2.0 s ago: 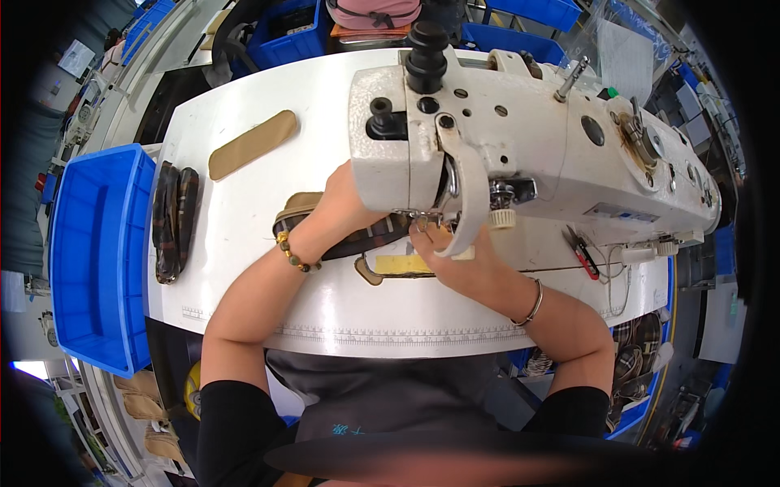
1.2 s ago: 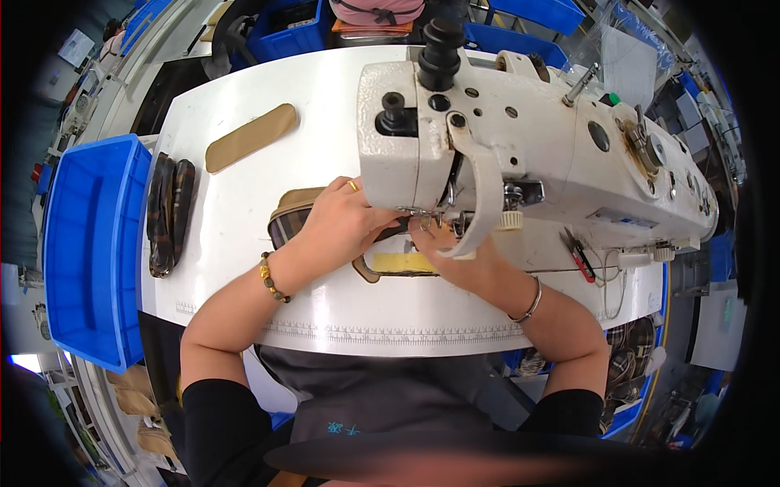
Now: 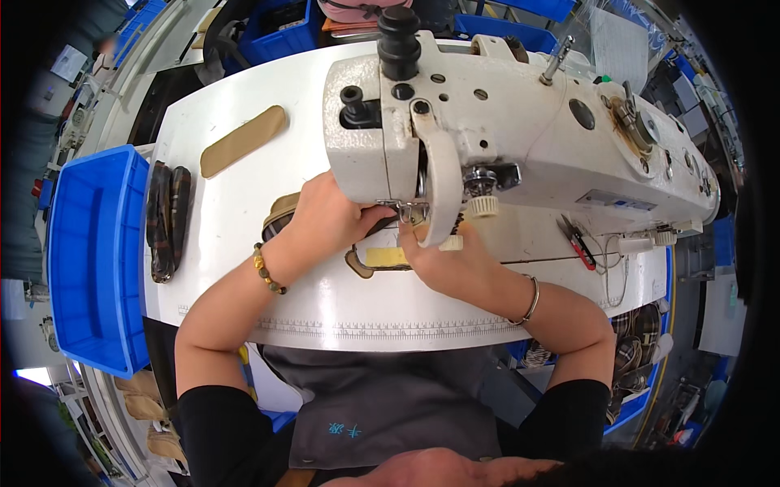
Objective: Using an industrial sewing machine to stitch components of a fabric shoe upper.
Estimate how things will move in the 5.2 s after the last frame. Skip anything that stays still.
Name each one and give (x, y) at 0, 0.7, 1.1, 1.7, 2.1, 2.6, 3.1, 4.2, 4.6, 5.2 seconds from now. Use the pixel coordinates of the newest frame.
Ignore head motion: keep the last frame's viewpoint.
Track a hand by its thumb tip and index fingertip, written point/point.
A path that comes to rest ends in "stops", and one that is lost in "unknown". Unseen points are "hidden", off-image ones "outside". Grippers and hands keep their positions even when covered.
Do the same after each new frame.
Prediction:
plaid fabric shoe upper with tan lining: (330, 222) (335, 245) (342, 264) (347, 270) (355, 271) (351, 270) (362, 274) (364, 266) (371, 262) (371, 249)
left hand: (384, 215)/(387, 198) (387, 205)/(394, 181) (386, 213)/(386, 186) (383, 211)/(379, 185) (381, 209)/(379, 184) (380, 211)/(373, 188) (382, 247)/(395, 226) (345, 319)/(380, 263) (354, 308)/(384, 268) (365, 295)/(390, 260)
right hand: (430, 247)/(410, 225) (424, 245)/(410, 223) (409, 259)/(390, 235) (432, 250)/(401, 227) (413, 254)/(401, 227) (395, 279)/(395, 261) (404, 295)/(399, 268) (399, 298)/(402, 282) (403, 315)/(405, 290) (405, 302)/(411, 282)

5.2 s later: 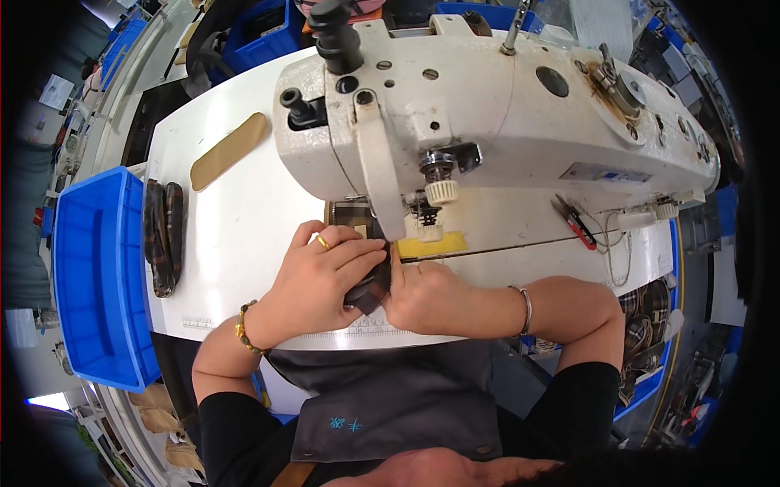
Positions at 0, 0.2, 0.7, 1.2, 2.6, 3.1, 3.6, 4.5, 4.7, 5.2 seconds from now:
plaid fabric shoe upper with tan lining: (362, 246) (362, 244) (362, 241) (368, 219) (361, 218) (357, 201) (365, 207) (361, 207) (364, 209) (360, 204)
left hand: (359, 293)/(380, 256) (357, 298)/(379, 266) (370, 286)/(380, 270) (362, 255)/(386, 228) (375, 263)/(385, 247) (370, 233)/(376, 215) (362, 224)/(368, 214) (345, 222)/(322, 226) (376, 226)/(354, 211) (369, 223)/(358, 207)
right hand: (402, 296)/(406, 275) (398, 298)/(408, 289) (402, 317)/(406, 303) (400, 271)/(406, 265) (400, 295)/(394, 271) (396, 259)/(397, 250) (392, 218)/(393, 217) (393, 208)/(393, 204) (396, 212)/(396, 211) (395, 216)/(395, 217)

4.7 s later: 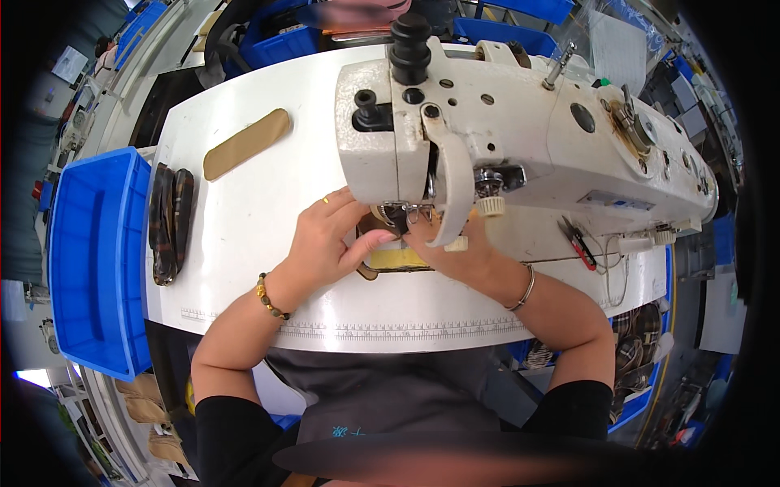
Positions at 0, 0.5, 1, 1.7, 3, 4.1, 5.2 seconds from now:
plaid fabric shoe upper with tan lining: (381, 215) (378, 210) (378, 214) (382, 219) (380, 217) (373, 200) (353, 189)
left hand: (393, 233)/(373, 216) (386, 230)/(378, 213) (387, 231)/(393, 218) (384, 240)/(391, 225) (392, 216)/(392, 196) (395, 219)/(396, 198) (393, 212)/(400, 188)
right hand: (410, 221)/(411, 220) (410, 224)/(409, 225) (414, 229)/(412, 227) (420, 272)/(404, 239) (408, 242)/(410, 236) (445, 224)/(415, 214) (429, 258)/(412, 234)

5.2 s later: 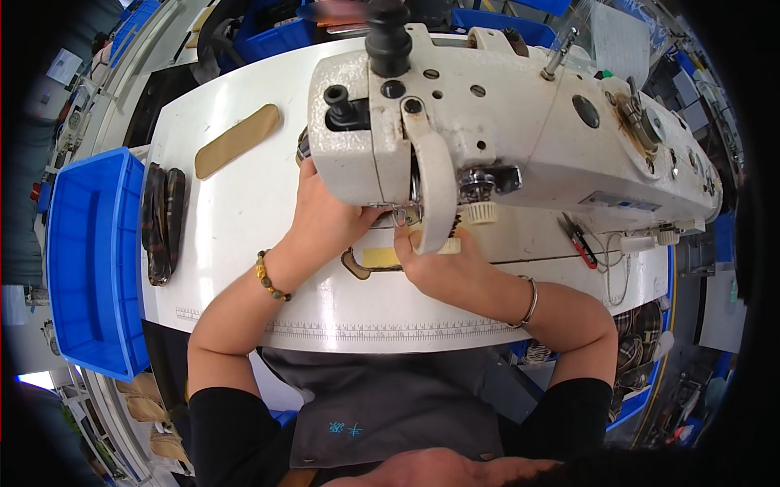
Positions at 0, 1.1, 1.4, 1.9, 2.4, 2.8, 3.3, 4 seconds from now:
plaid fabric shoe upper with tan lining: (345, 185) (330, 199) (330, 198) (329, 213) stops
left hand: (386, 208)/(393, 184) (380, 199)/(394, 175) (384, 199)/(391, 180) (384, 199)/(388, 176) (376, 206)/(381, 183) (355, 234)/(372, 215) (365, 238)/(383, 217) (362, 233)/(382, 215)

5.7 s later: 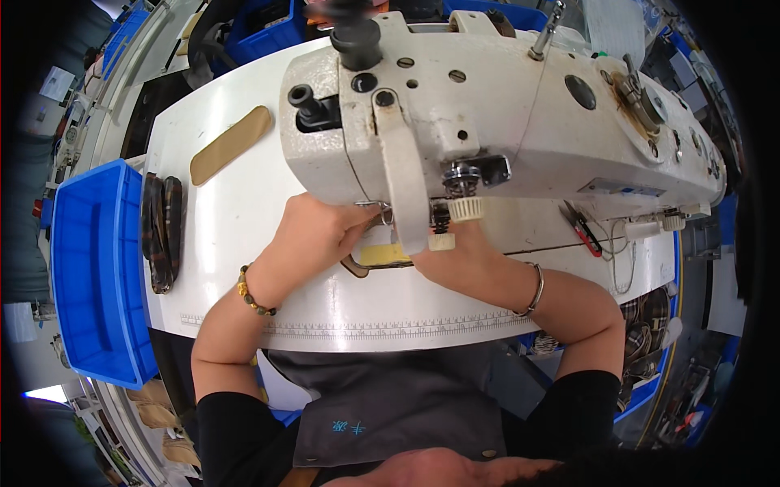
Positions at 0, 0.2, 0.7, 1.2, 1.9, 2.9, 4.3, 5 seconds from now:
plaid fabric shoe upper with tan lining: (344, 234) (336, 253) (351, 251) (343, 258) (352, 269) (361, 259) (365, 255) (369, 237)
left hand: (361, 221)/(376, 209) (362, 226)/(378, 212) (368, 236)/(381, 218) (356, 217)/(366, 204) (375, 235)/(388, 220) (357, 229)/(365, 211) (375, 274)/(391, 255) (376, 236)/(391, 222)
right hand: (405, 236)/(397, 223) (409, 244)/(403, 230) (401, 242)/(401, 233) (407, 236)/(403, 218) (411, 247)/(397, 227) (391, 283)/(392, 271) (409, 309)/(413, 296) (419, 274)/(414, 255)

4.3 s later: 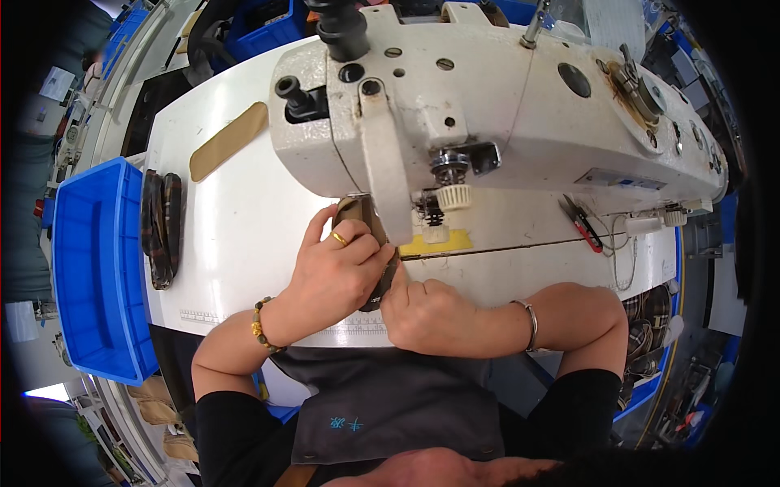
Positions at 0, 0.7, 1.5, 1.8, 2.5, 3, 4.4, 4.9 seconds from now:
plaid fabric shoe upper with tan lining: (364, 250) (368, 231) (365, 223) (360, 221) (354, 219) (352, 219) (363, 215) (361, 216)
left hand: (374, 269)/(390, 250) (375, 231)/(390, 217) (371, 273)/(389, 251) (371, 279)/(381, 259) (371, 261)/(377, 253) (371, 265)/(389, 255) (366, 228)/(373, 216) (355, 240)/(374, 224)
right hand: (408, 304)/(413, 291) (418, 269)/(413, 250) (413, 254)/(409, 239) (409, 259)/(416, 258) (406, 282)/(410, 273) (416, 290)/(421, 281) (413, 257)/(393, 227) (412, 260)/(389, 231)

